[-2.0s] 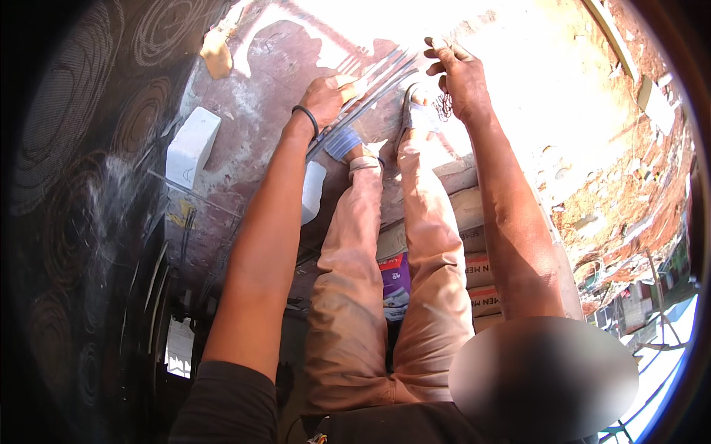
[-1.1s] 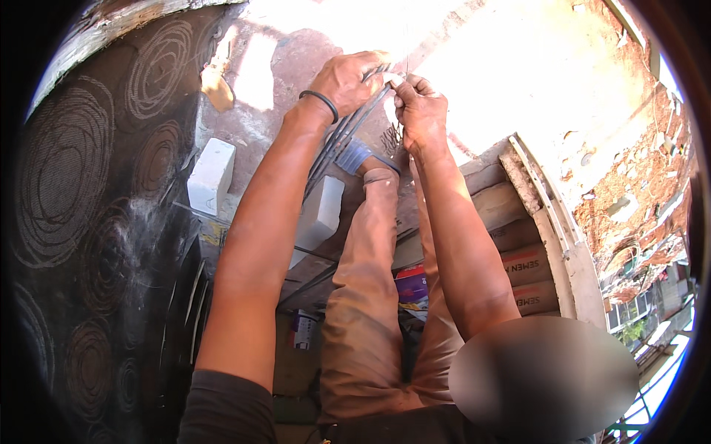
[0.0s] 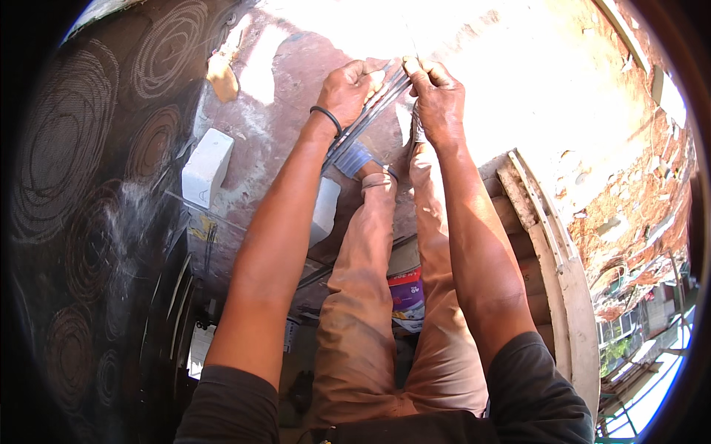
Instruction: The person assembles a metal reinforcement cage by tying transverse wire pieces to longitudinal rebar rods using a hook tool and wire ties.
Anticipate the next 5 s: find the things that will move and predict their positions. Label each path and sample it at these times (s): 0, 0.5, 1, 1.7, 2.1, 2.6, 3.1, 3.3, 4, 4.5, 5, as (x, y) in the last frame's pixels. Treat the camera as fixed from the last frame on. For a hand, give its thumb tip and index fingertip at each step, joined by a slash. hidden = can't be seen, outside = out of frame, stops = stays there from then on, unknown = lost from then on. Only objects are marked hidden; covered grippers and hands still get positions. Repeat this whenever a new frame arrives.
coiled thin tie wire: (418, 113) (417, 115) (431, 115) (419, 127) (453, 98) (445, 75) (447, 64) (446, 74) (430, 69) (445, 70) (452, 60)
long steel rebar cage: (347, 138) (357, 131) (351, 136) (355, 133) (308, 180) (283, 220) (270, 232) (269, 231) (292, 203) (288, 207) (274, 227)
left hand: (373, 77)/(378, 76) (380, 77)/(387, 72) (376, 75)/(382, 70) (387, 75)/(389, 73) (359, 166)/(363, 164) (345, 152)/(353, 147) (336, 144)/(348, 139) (336, 144)/(343, 142) (333, 150)/(342, 150) (337, 148)/(347, 144) (336, 144)/(351, 137)
right hand: (409, 63)/(407, 69) (407, 64)/(405, 70) (443, 62)/(431, 63) (418, 70)/(411, 69) (422, 45)/(420, 49) (392, 50)/(407, 54) (398, 26)/(402, 24) (399, 34)/(403, 36) (384, 48)/(393, 52) (389, 37)/(394, 40) (401, 18)/(410, 19)

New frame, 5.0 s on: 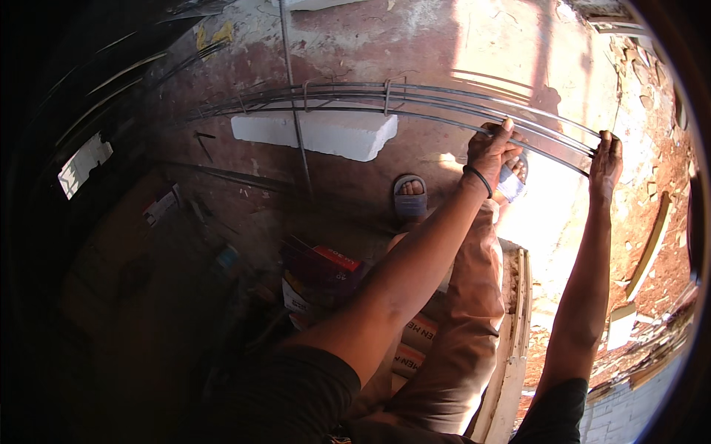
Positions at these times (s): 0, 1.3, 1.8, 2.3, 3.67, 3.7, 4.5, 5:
coiled thin tie wire: (591, 178) hidden hidden hidden (135, 178) (139, 173) hidden hidden
long steel rebar cage: (344, 97) (124, 152) (124, 152) (124, 152) (124, 152) (124, 152) (164, 123) (153, 132)
left hand: (509, 122)/(509, 129) (310, 283)/(315, 286) (297, 355)/(306, 355) (237, 331)/(245, 330) (132, 179)/(131, 174) (136, 171)/(134, 164) (168, 128)/(161, 116) (161, 137)/(155, 128)
right hand: (606, 131)/(601, 133) (633, 280)/(634, 264) (480, 356)/(482, 328) (164, 200)/(170, 192) (135, 183)/(139, 180) (138, 175)/(142, 172) (155, 155)/(167, 144) (169, 148)/(169, 142)

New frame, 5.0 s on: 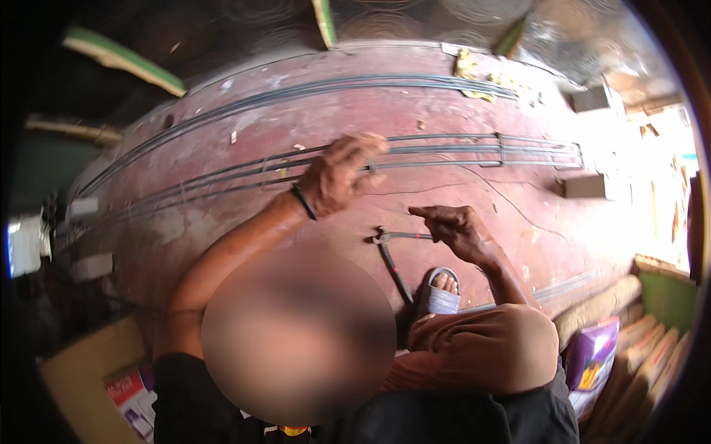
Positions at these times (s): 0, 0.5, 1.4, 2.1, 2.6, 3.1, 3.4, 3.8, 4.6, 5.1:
coiled thin tie wire: hidden (378, 200) (367, 214) (376, 208) (465, 235) (441, 230) (446, 237) (444, 219) (489, 236) (498, 226)
long steel rebar cage: (333, 158) (333, 158) (268, 171) (376, 155) stops
left hand: (381, 182)/(383, 143) (359, 199)/(360, 197) (283, 190)/(283, 147) (350, 216)/(347, 203) (339, 150)/(343, 159) (420, 244)/(406, 237) (430, 235)/(424, 231) (435, 210)/(423, 207) (459, 244)/(449, 244) (491, 228)/(481, 236)
right hand: (425, 222)/(413, 208) (386, 203)/(379, 200) (376, 216)/(369, 215) (386, 225)/(380, 220) (454, 250)/(447, 227) (453, 250)/(433, 212) (434, 251)/(443, 221) (457, 213)/(441, 224) (534, 209)/(529, 214) (507, 246)/(503, 220)

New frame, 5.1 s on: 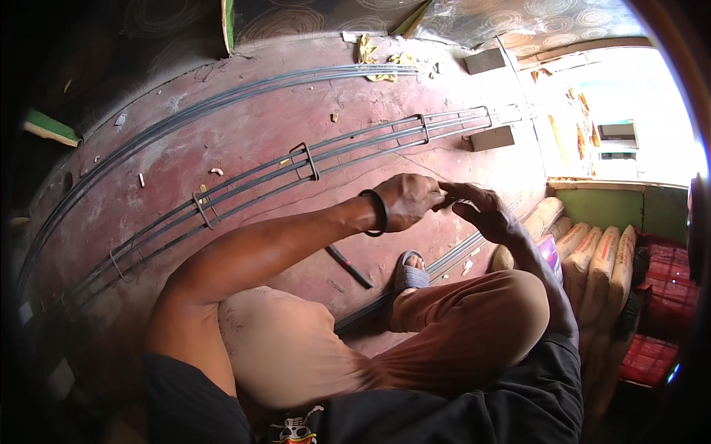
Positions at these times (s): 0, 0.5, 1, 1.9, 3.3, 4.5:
coiled thin tie wire: (447, 198) (480, 153) (435, 128) (420, 145) (427, 140) (421, 140)
left hand: (444, 201)/(433, 210) (426, 179)/(414, 173) (407, 170)/(394, 173) (419, 166)/(417, 161) (429, 140)/(425, 140) (419, 141)/(414, 142)
right hand: (458, 212)/(448, 191) (495, 159)/(484, 150) (467, 122)/(456, 120) (429, 126)/(427, 124) (433, 146)/(429, 137) (425, 146)/(422, 132)

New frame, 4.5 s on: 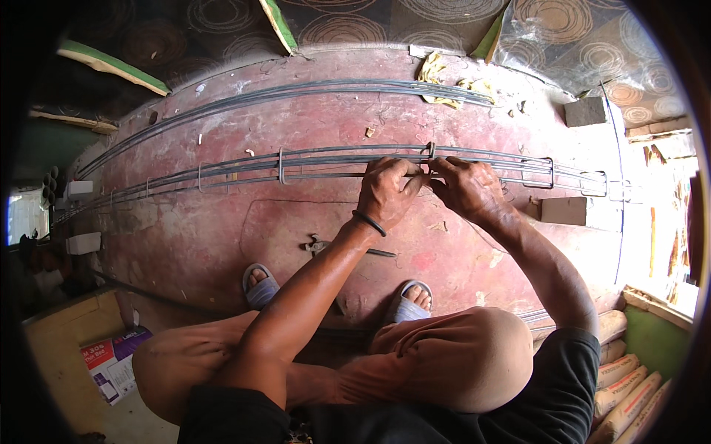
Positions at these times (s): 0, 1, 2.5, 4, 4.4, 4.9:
coiled thin tie wire: (429, 175) (423, 177) (423, 179) (424, 180) (428, 191) (433, 195)
left hand: (421, 174)/(415, 175) (416, 175)/(414, 171) (406, 185)/(414, 177) (408, 182)/(415, 175) (411, 179)/(419, 162) (419, 181)/(428, 167)
right hand: (435, 184)/(436, 166) (430, 184)/(430, 173) (427, 183)/(435, 168) (424, 180)/(437, 175) (427, 189)/(437, 190) (428, 190)/(430, 202)

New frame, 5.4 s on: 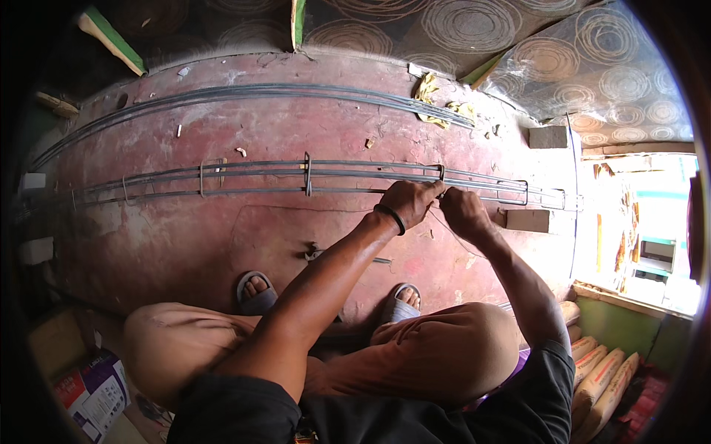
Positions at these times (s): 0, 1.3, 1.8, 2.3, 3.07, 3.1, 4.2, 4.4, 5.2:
coiled thin tie wire: (438, 213) (432, 241) (414, 243) (415, 237) (399, 246) (399, 246) (434, 222) (438, 232) (441, 224)
black steel pincers: (328, 260) (328, 260) (328, 260) (328, 260) (353, 283) (355, 291) (478, 236) (458, 239) (447, 237)
rectangular steel stirrup: (441, 178) (428, 169) (425, 172) (429, 171) (429, 178) stops
left hand: (429, 198)/(441, 187) (428, 192)/(430, 187) (424, 196)/(431, 190) (416, 189)/(432, 178) (398, 155)/(382, 162) (382, 142)/(363, 152) (445, 226)/(431, 211) (440, 230)/(436, 222) (441, 227)/(443, 231)
right hand: (442, 196)/(449, 198) (437, 191)/(426, 209) (437, 195)/(434, 197) (412, 240)/(409, 234) (365, 297)/(356, 288) (367, 303)/(359, 295) (476, 253)/(471, 244) (460, 259)/(459, 246) (455, 254)/(447, 237)

